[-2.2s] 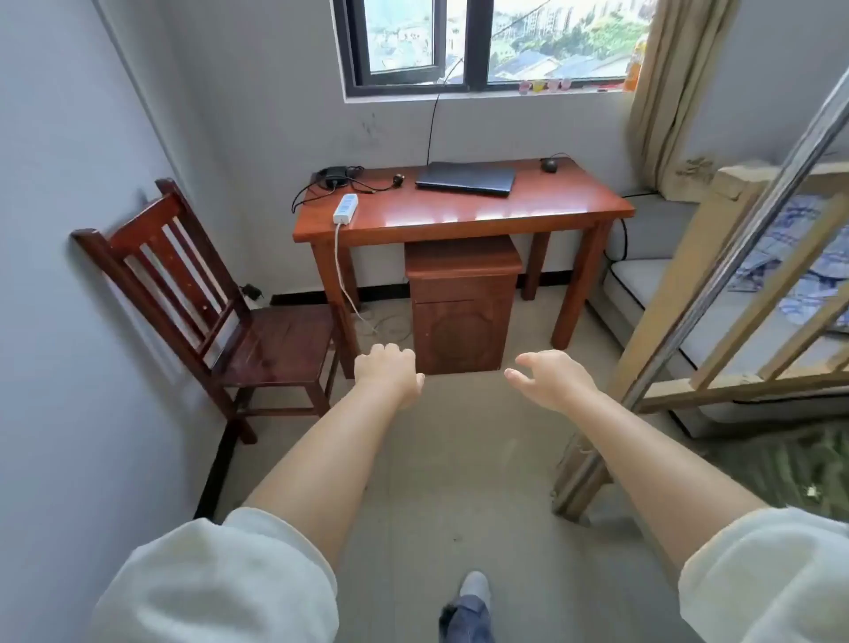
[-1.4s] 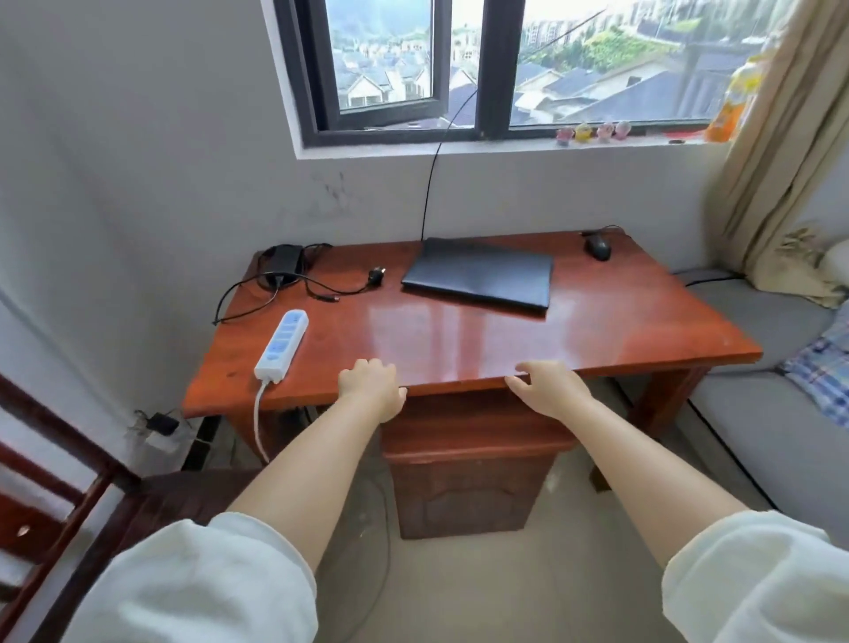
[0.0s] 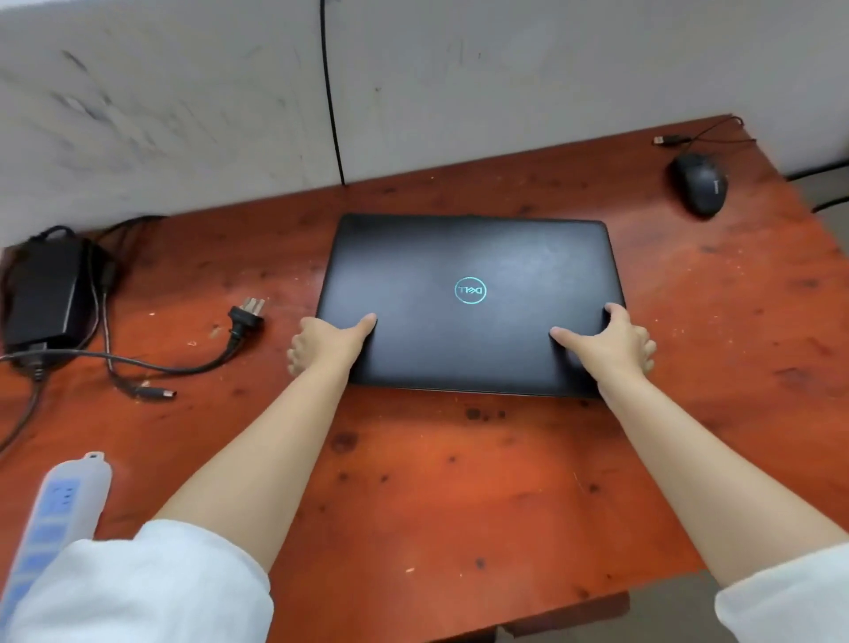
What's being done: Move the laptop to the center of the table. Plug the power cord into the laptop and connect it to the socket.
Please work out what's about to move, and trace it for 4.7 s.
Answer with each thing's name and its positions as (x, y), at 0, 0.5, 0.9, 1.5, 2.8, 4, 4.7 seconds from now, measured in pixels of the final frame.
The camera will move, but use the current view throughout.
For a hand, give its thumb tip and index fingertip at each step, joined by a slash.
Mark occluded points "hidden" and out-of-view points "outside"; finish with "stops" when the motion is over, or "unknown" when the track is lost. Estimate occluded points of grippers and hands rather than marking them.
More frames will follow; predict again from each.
black Dell laptop: (471, 301) (466, 369) stops
black power cord with adapter: (56, 305) (56, 305) (56, 305) (56, 305) (22, 311) (36, 299) (36, 297)
left hand: (368, 315)/(314, 332) (365, 422)/(309, 451) (361, 432)/(303, 454) (285, 437)/(255, 422) (103, 439)/(131, 434) (270, 337)/(284, 329) (271, 332)/(278, 326)
right hand: (553, 327)/(609, 305) (563, 387)/(607, 347) (563, 397)/(606, 359) (400, 410)/(410, 387) (292, 382)/(303, 344) (350, 386)/(362, 352) (343, 385)/(362, 354)

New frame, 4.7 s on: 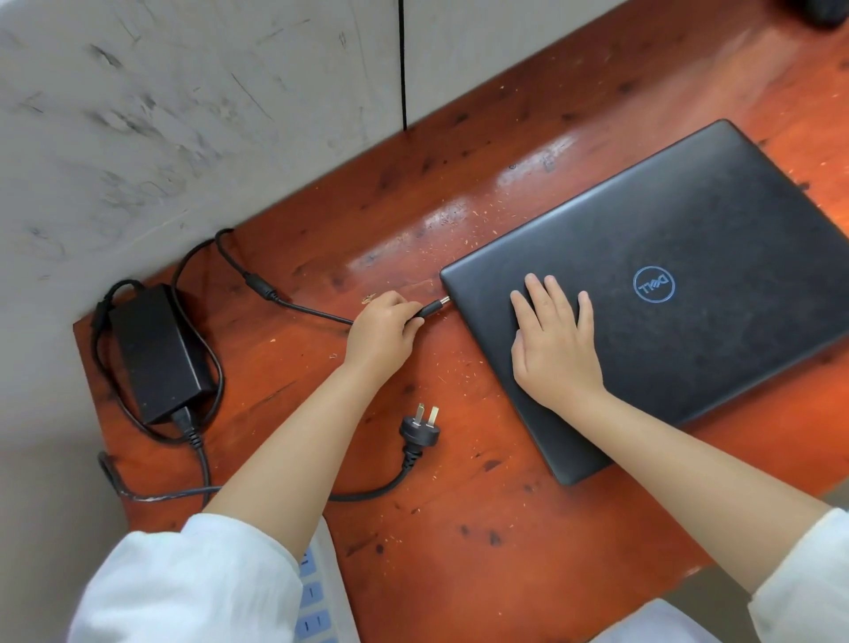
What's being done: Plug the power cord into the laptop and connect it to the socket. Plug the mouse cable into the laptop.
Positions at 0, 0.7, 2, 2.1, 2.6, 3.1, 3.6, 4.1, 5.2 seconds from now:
black power cord with adapter: (162, 358) (164, 355) (145, 392) (154, 387) (153, 377) (160, 367) (165, 361) (162, 363) (144, 350)
left hand: (414, 313)/(413, 306) (428, 307)/(418, 310) (235, 539)/(220, 498) (222, 615)/(214, 578) (249, 578)/(236, 601) (243, 572)/(237, 570) (248, 577)/(273, 564) (258, 572)/(263, 611) outside
right hand: (523, 341)/(522, 304) (522, 345)/(522, 306) (442, 442)/(428, 403) (408, 469)/(393, 430) (381, 503)/(367, 462) (382, 504)/(369, 466) (381, 504)/(370, 466) (380, 505)/(365, 467) outside

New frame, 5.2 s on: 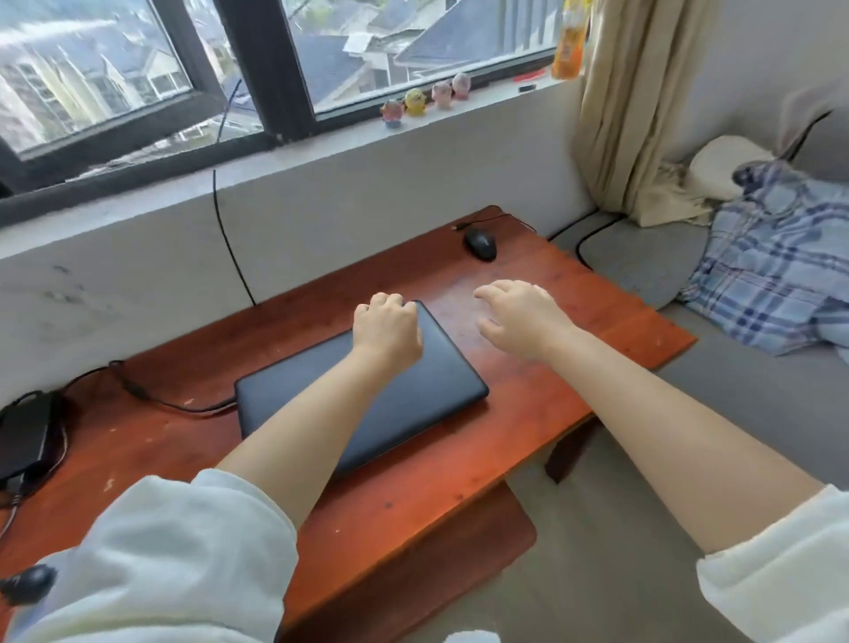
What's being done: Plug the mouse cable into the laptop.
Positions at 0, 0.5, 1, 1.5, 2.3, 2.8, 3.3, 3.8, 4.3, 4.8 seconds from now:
black wired mouse: (479, 244) (479, 244) (479, 244) (479, 244) (488, 257) (507, 273) (530, 280) (510, 284) stops
left hand: (415, 324)/(405, 312) (496, 256)/(487, 252) (492, 251)/(478, 251) (474, 283)/(446, 283) (504, 269)/(467, 265) (516, 287)/(487, 295) (479, 323)/(463, 345) (417, 351)/(386, 349) stops
right hand: (479, 314)/(474, 288) (564, 232)/(557, 224) (535, 203)/(524, 204) (484, 224)/(476, 222) (516, 239)/(506, 254) (537, 227)/(552, 227) (502, 264)/(502, 273) (449, 304)/(451, 311) stops

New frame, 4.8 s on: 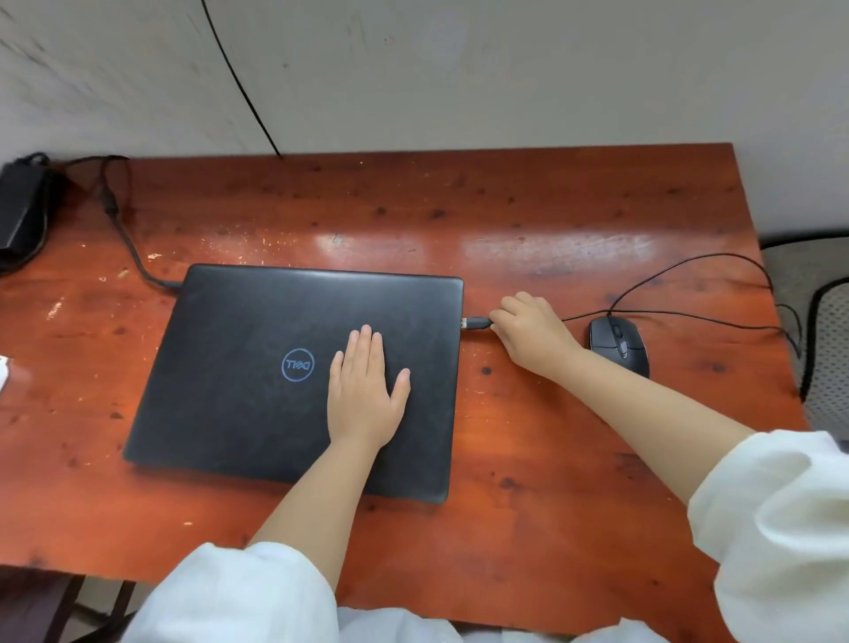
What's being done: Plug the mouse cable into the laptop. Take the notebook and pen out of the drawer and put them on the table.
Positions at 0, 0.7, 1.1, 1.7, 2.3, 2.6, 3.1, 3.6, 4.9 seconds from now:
black wired mouse: (618, 347) (616, 357) (603, 353) (546, 439) (546, 451) stops
left hand: (399, 366)/(370, 327) (398, 367)/(369, 330) (397, 367)/(369, 332) (388, 482)/(369, 434) outside outside (217, 617)/(210, 586) (250, 557)/(185, 543) (240, 563)/(190, 541)
right hand: (497, 322)/(500, 321) (495, 345)/(497, 342) (576, 376)/(599, 341) (514, 497)/(534, 444) outside outside (342, 637)/(369, 614) (365, 579)/(412, 581) (371, 583)/(426, 581)

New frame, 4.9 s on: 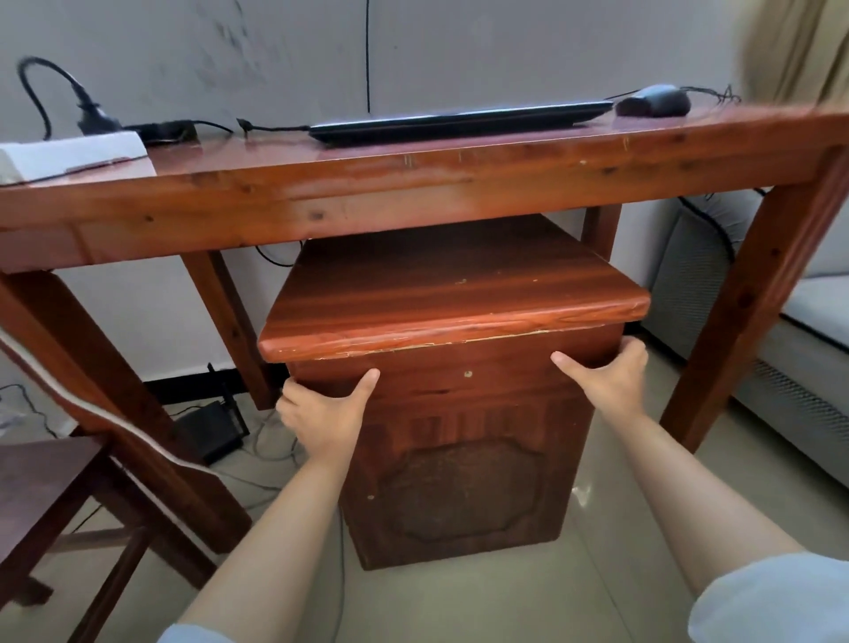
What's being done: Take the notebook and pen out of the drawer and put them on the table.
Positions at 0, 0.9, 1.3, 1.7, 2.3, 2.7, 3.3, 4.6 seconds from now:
wooden cabinet drawer: (464, 371) (475, 429) (469, 450) (477, 475) (470, 472) (472, 475) (465, 476) (477, 474)
white pen: hidden hidden hidden hidden hidden (447, 491) (476, 482) (543, 373)
left hand: (373, 373)/(290, 380) (363, 444)/(273, 449) (364, 500)/(313, 440) (353, 549)/(363, 519) (391, 469)/(370, 444) (386, 470)/(367, 451) (384, 470)/(366, 448) (430, 493)/(388, 400)
right hand: (552, 354)/(611, 338) (590, 427)/(657, 412) (597, 469)/(649, 406) (563, 526)/(578, 499) (502, 476)/(498, 486) (500, 470)/(484, 478) (491, 483)/(494, 491) (550, 385)/(547, 395)

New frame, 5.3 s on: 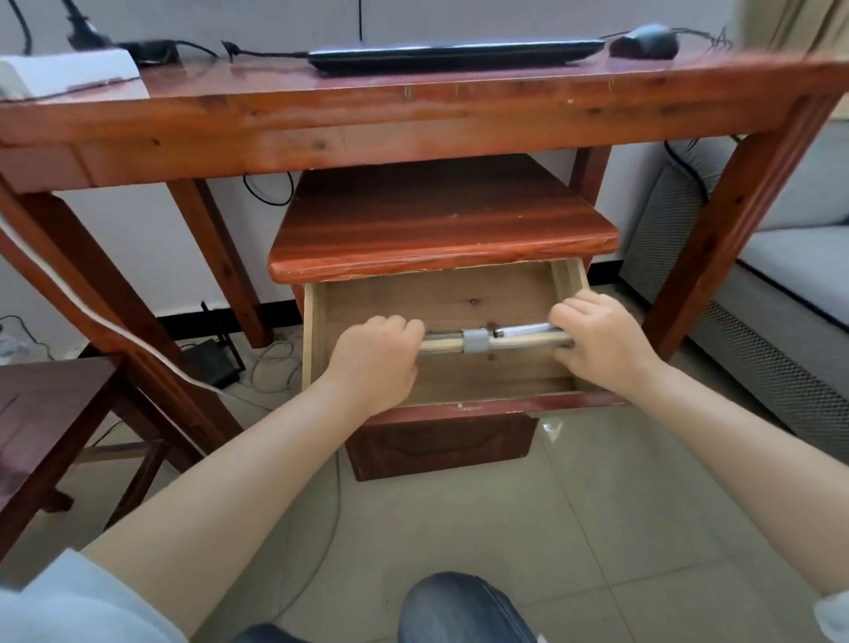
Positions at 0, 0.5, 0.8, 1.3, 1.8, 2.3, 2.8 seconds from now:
wooden cabinet drawer: (454, 365) (454, 365) (457, 370) (463, 342) (444, 307) (439, 267) (439, 267)
gray ring-bound notebook: (471, 341) (521, 278) (453, 251) (439, 216) (430, 149) outside outside
white pen: (531, 330) (656, 292) (507, 435) (473, 384) (462, 326) (468, 79) outside
left hand: (416, 354)/(410, 335) (371, 334)/(398, 297) (371, 296)/(387, 277) (384, 227)/(368, 205) (380, 182)/(361, 167) outside outside
right hand: (555, 361)/(563, 338) (615, 301)/(643, 292) (514, 431)/(534, 433) (508, 384)/(480, 352) (474, 325)/(455, 299) (486, 80)/(504, 103) outside

